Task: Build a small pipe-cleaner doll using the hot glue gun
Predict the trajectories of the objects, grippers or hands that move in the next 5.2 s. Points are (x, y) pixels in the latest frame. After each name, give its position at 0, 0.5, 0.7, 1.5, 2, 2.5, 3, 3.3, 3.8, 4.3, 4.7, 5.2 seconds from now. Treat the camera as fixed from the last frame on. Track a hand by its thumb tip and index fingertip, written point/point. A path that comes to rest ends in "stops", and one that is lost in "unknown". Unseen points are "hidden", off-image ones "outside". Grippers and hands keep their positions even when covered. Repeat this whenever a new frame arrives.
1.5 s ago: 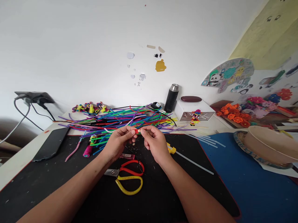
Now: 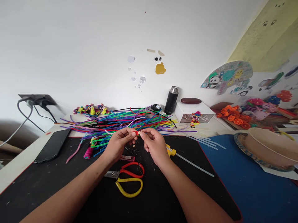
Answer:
small red pipe-cleaner doll limb: (137, 133) (137, 133) (137, 133) (146, 146) stops
small red pipe-cleaner doll limb: hidden hidden hidden hidden hidden hidden (147, 139) (144, 135) (139, 128) (141, 130) (140, 130) (139, 130)
left hand: (137, 133)/(137, 134) (138, 133)/(137, 134) (137, 133)/(137, 134) (147, 143)/(147, 146) (147, 137)/(150, 140) (149, 136)/(150, 139) (144, 136)/(146, 139) (147, 139)/(148, 140) (139, 128)/(138, 128) (141, 131)/(141, 129) (137, 132)/(139, 131) (138, 128)/(136, 130)
right hand: (141, 131)/(141, 134) (141, 132)/(141, 134) (141, 132)/(141, 134) (155, 122)/(153, 125) (157, 120)/(155, 124) (155, 121)/(154, 125) (152, 124)/(151, 127) (150, 125)/(148, 128) (148, 126)/(147, 130) (143, 130)/(143, 134) stops

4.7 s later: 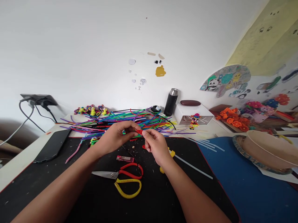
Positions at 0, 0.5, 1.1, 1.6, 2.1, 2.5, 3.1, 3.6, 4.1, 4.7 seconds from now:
left hand: (137, 133)/(139, 132) (138, 129)/(136, 131) (140, 129)/(137, 133) (137, 126)/(137, 131) (140, 132)/(136, 134) (140, 134)/(137, 134) (139, 134)/(137, 136) (140, 133)/(137, 135) (141, 134)/(138, 136) (140, 132)/(138, 134)
right hand: (143, 130)/(143, 135) (143, 130)/(141, 137) (140, 133)/(140, 135) (141, 132)/(141, 135) (140, 134)/(139, 136) (140, 134)/(139, 135) (138, 135)/(139, 139) (140, 133)/(141, 137) stops

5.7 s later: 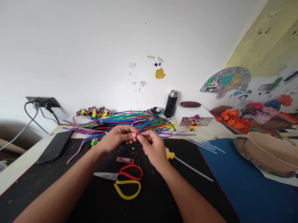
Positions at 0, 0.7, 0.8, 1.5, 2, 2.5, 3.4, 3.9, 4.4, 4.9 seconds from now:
small red pipe-cleaner doll limb: (137, 134) (123, 134) (125, 135) (139, 133) (140, 134) (139, 135) (138, 135) (136, 133) (154, 162) (165, 176)
left hand: (138, 135)/(137, 137) (126, 134)/(124, 138) (130, 133)/(127, 138) (140, 134)/(137, 136) (139, 134)/(137, 136) (138, 135)/(137, 137) (139, 136)/(138, 138) (138, 133)/(137, 134) (157, 163)/(154, 163) (166, 177)/(163, 177)
right hand: (139, 135)/(140, 139) (141, 133)/(139, 139) (141, 133)/(139, 139) (140, 134)/(140, 139) (140, 135)/(141, 141) (143, 131)/(142, 140) (140, 133)/(141, 141) (154, 133)/(152, 140) (171, 157)/(168, 163) (169, 154)/(169, 166)

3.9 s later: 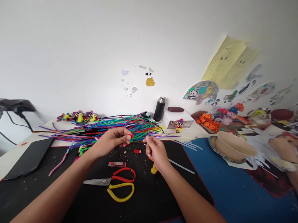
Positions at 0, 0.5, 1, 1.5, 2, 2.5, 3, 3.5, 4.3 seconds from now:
small red pipe-cleaner doll limb: (131, 136) (147, 162) (157, 174) (160, 182) (114, 120) (122, 125) stops
yellow hot glue gun: (155, 165) (155, 165) (156, 160) (162, 159) (143, 137) (153, 129) stops
left hand: (133, 137)/(131, 138) (150, 162)/(147, 163) (157, 174)/(155, 175) (161, 182)/(160, 184) (115, 120)/(113, 122) (125, 126)/(122, 128) (126, 128)/(123, 128) (124, 128)/(122, 129) (123, 128)/(122, 129)
right hand: (147, 136)/(144, 143) (161, 157)/(158, 162) (159, 154)/(159, 165) (159, 157)/(156, 160) (142, 139)/(142, 148) (148, 132)/(142, 135) (143, 133)/(136, 144) (141, 135)/(137, 148) (141, 135)/(138, 149)

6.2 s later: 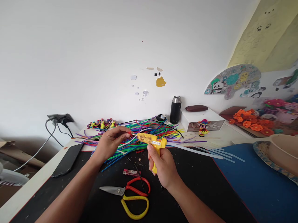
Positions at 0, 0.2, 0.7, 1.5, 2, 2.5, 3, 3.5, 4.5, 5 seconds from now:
small red pipe-cleaner doll limb: (130, 133) (131, 134) (130, 134) (131, 134) (130, 133) (129, 132) (130, 136) (128, 135) (133, 138) (135, 139)
yellow hot glue gun: (155, 142) (155, 142) (155, 142) (154, 142) (153, 143) (161, 144) (178, 163) (179, 169) stops
left hand: (131, 134)/(131, 135) (131, 134)/(131, 135) (131, 134)/(130, 135) (131, 135)/(131, 136) (131, 134)/(130, 135) (129, 133)/(129, 133) (130, 137)/(131, 137) (127, 136)/(130, 137) (132, 139)/(134, 140) (134, 139)/(135, 139)
right hand: (149, 143)/(149, 161) (148, 144)/(149, 162) (149, 143)/(149, 161) (149, 143)/(149, 160) (148, 144)/(148, 160) (158, 143)/(152, 153) (173, 158)/(168, 171) (159, 174)/(163, 180) (139, 160)/(142, 158) (138, 160)/(139, 159)

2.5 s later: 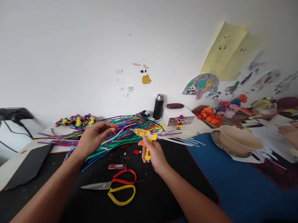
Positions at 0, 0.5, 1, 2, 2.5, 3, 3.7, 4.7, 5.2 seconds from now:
small red pipe-cleaner doll limb: (116, 128) (118, 131) (116, 130) (121, 133) (122, 134) (124, 133) (131, 137) stops
yellow hot glue gun: (147, 137) (160, 153) (161, 157) stops
tiny pale pink bead: (125, 154) (125, 154) (125, 154) hidden hidden (133, 135) (135, 134) (133, 136) (132, 136)
left hand: (116, 129)/(115, 128) (118, 131)/(119, 132) (116, 131)/(117, 132) (120, 134)/(121, 135) (121, 134)/(122, 134) (125, 134)/(124, 135) (134, 139)/(131, 139) stops
right hand: (145, 136)/(138, 145) (157, 149)/(152, 160) (145, 163)/(148, 168) (124, 155)/(127, 153) (124, 154)/(125, 153) (132, 134)/(133, 136) (136, 133)/(135, 135) (135, 135)/(134, 137) (135, 135)/(132, 136)

